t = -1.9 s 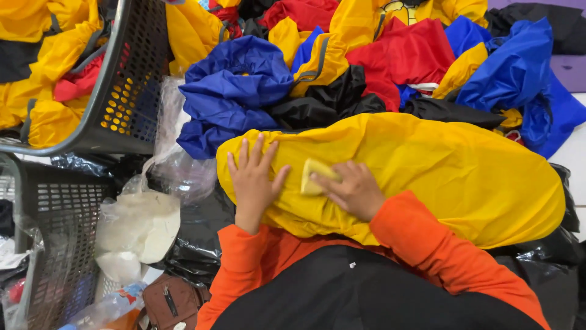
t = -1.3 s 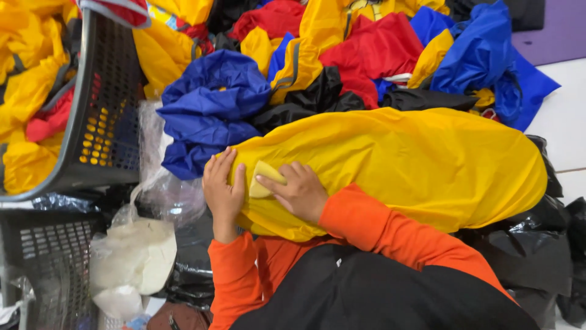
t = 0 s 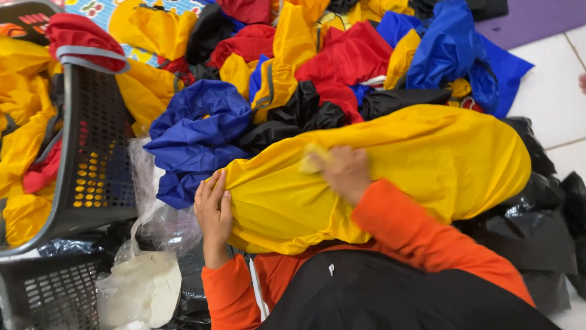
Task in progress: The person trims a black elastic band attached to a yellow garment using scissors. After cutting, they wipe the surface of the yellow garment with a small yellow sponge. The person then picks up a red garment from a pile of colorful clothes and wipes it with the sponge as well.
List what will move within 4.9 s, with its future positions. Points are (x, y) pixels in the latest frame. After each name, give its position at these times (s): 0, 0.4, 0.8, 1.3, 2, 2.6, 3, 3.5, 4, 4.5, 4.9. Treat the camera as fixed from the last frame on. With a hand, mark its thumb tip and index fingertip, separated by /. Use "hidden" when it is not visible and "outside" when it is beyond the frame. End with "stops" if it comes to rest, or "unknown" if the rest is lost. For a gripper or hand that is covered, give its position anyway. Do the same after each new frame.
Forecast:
small yellow sponge: (314, 159) (511, 121) (394, 179) (379, 184) (360, 187) (360, 164) (503, 111) (457, 150) (312, 190) (514, 128) (305, 203)
yellow fabric cover with elastic edge: (371, 174) (360, 182) (365, 178) (362, 180) (359, 178) (359, 182) (356, 176) (357, 177) (363, 172) (357, 176) (363, 175)
left hand: (226, 194)/(225, 172) (238, 196)/(235, 176) (342, 207)/(322, 172) (348, 243)/(330, 195) (357, 204)/(334, 164) (361, 209)/(329, 162) (365, 208)/(329, 161) (345, 189)/(328, 162) (297, 184)/(286, 164) (286, 186)/(277, 161) (310, 212)/(276, 167)
right hand: (325, 167)/(325, 163) (486, 139)/(500, 118) (402, 192)/(395, 178) (386, 202)/(385, 183) (360, 199)/(353, 186) (370, 178)/(368, 164) (492, 119)/(505, 113) (461, 167)/(463, 157) (329, 201)/(320, 186) (499, 136)/(509, 135) (320, 205)/(313, 196)

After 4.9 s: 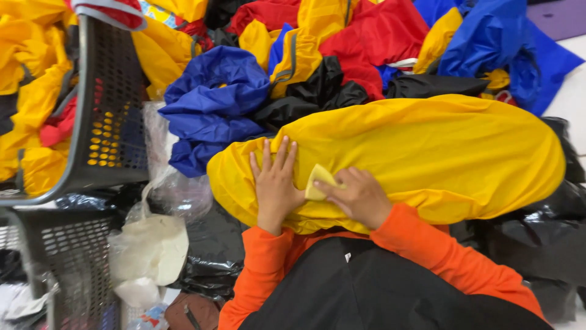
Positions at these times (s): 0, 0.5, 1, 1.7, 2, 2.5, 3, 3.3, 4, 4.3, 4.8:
small yellow sponge: (320, 182) (331, 144) (394, 101) (430, 106) (321, 182) (521, 117) (550, 142) (358, 180) (361, 159) (536, 137) (356, 161)
yellow fabric cover with elastic edge: (385, 160) (387, 160) (386, 162) (389, 163) (386, 160) (375, 163) (378, 163) (377, 160) (377, 160) (369, 164) (376, 162)
left hand: (323, 192)/(294, 142) (300, 191)/(264, 148) (295, 198)/(258, 151) (294, 197)/(257, 150) (322, 191)/(300, 154) (323, 181)/(308, 146) (366, 204)/(347, 153) (364, 216)/(342, 153) (357, 192)/(336, 152) (359, 194)/(338, 152) (361, 202)/(334, 154)
right hand: (335, 186)/(328, 177) (339, 164)/(333, 151) (381, 121)/(385, 102) (411, 124)/(426, 116) (323, 200)/(321, 188) (496, 141)/(500, 132) (527, 154)/(542, 137) (369, 189)/(363, 177) (368, 174)/(363, 157) (518, 146)/(531, 131) (361, 178)/(358, 163)

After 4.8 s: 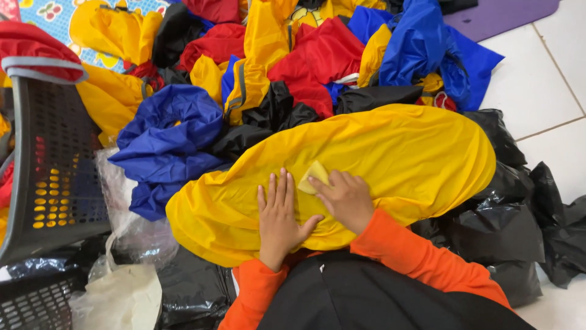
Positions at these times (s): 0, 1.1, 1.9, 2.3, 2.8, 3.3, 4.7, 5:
small yellow sponge: (313, 178) (470, 112) (345, 157) (443, 96) (412, 105) (416, 123) (354, 162) (427, 145)
left hand: (324, 217)/(291, 175) (326, 224)/(310, 195) (332, 189)/(324, 160) (321, 186)/(312, 181) (320, 182)/(308, 187) (295, 166)/(297, 161) (243, 170)/(240, 157) (317, 215)/(305, 189)
right hand: (321, 193)/(315, 180) (448, 126)/(458, 107) (356, 171)/(351, 158) (429, 113)/(434, 99) (409, 120)/(410, 112) (413, 130)/(425, 141) (362, 178)/(355, 169) (420, 163)/(420, 153)

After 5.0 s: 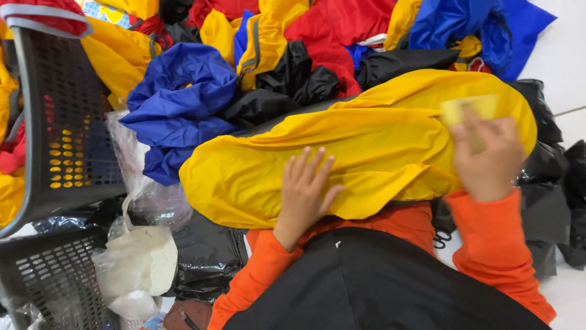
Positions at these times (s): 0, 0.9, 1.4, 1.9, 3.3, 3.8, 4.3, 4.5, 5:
small yellow sponge: (468, 112) (435, 144) (373, 164) (362, 151) (179, 188) (241, 184) (406, 152) (498, 180) (444, 228)
yellow fabric cover with elastic edge: (357, 149) (361, 152) (366, 147) (359, 147) (313, 153) (329, 147) (355, 150) (359, 151) (368, 148)
left hand: (339, 184)/(328, 156) (369, 209)/(353, 147) (370, 214)/(353, 148) (367, 213)/(352, 152) (217, 185)/(185, 177) (219, 189)/(185, 177) (222, 190)/(189, 180) (228, 187)/(206, 179) (366, 204)/(366, 191)
right hand: (456, 133)/(458, 121) (436, 163)/(436, 158) (380, 173)/(385, 174) (378, 159)/(376, 157) (196, 182)/(196, 184) (258, 177)/(258, 179) (419, 169)/(413, 164) (500, 192)/(498, 187) (443, 218)/(442, 215)

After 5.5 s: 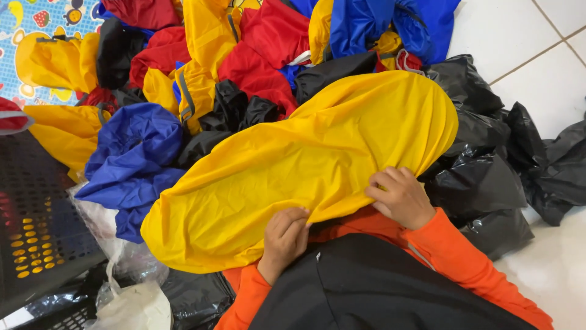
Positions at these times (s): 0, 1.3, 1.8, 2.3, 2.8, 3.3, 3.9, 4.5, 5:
yellow fabric cover with elastic edge: (307, 167) (305, 169) (303, 169) (285, 171) (266, 190) (245, 198) (260, 198) (266, 189) (259, 166)
left hand: (311, 219)/(308, 220) (340, 197)/(356, 184) (334, 192)/(351, 175) (325, 188)/(331, 167) (243, 228)/(217, 208) (140, 246)/(147, 246) (123, 223)/(106, 218) (174, 238)/(179, 234) (86, 254)/(89, 245)
right hand: (368, 194)/(366, 189) (464, 125)/(464, 117) (454, 77)/(447, 69) (395, 43)/(394, 54) (371, 160)/(372, 157) (347, 177)/(339, 180) (432, 126)/(422, 123) (409, 138)/(387, 139) unknown

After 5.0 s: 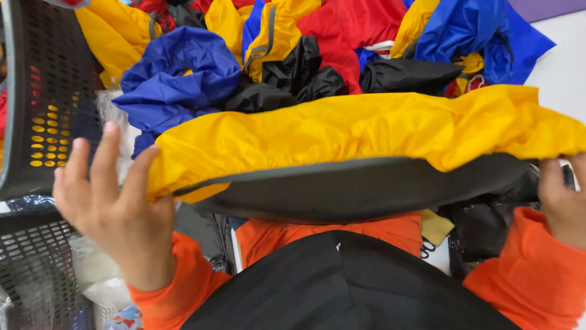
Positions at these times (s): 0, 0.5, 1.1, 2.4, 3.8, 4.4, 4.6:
yellow fabric cover with elastic edge: (357, 133) (361, 156) (369, 149) (358, 167) (339, 150) (327, 163) (327, 163)
black motorcycle seat: (357, 183) (357, 183) (357, 183) (369, 136) (314, 161) (313, 152) (305, 149)
red garment: (353, 27) (353, 27) (353, 10) (330, 33) (334, 18) (343, 26) (343, 26)
crumpled black garment: (288, 78) (288, 78) (315, 78) (293, 86) (307, 72) (303, 74) (303, 74)
yellow garment with gray stripe: (274, 35) (274, 35) (274, 35) (249, 35) (250, 26) (257, 32) (257, 32)
left hand: (150, 160)/(156, 151) (172, 205)/(192, 166) (299, 95)/(330, 43) (271, 78)/(280, 66) (302, 91)/(291, 43) (244, 187)/(222, 150) (175, 187)/(143, 172)

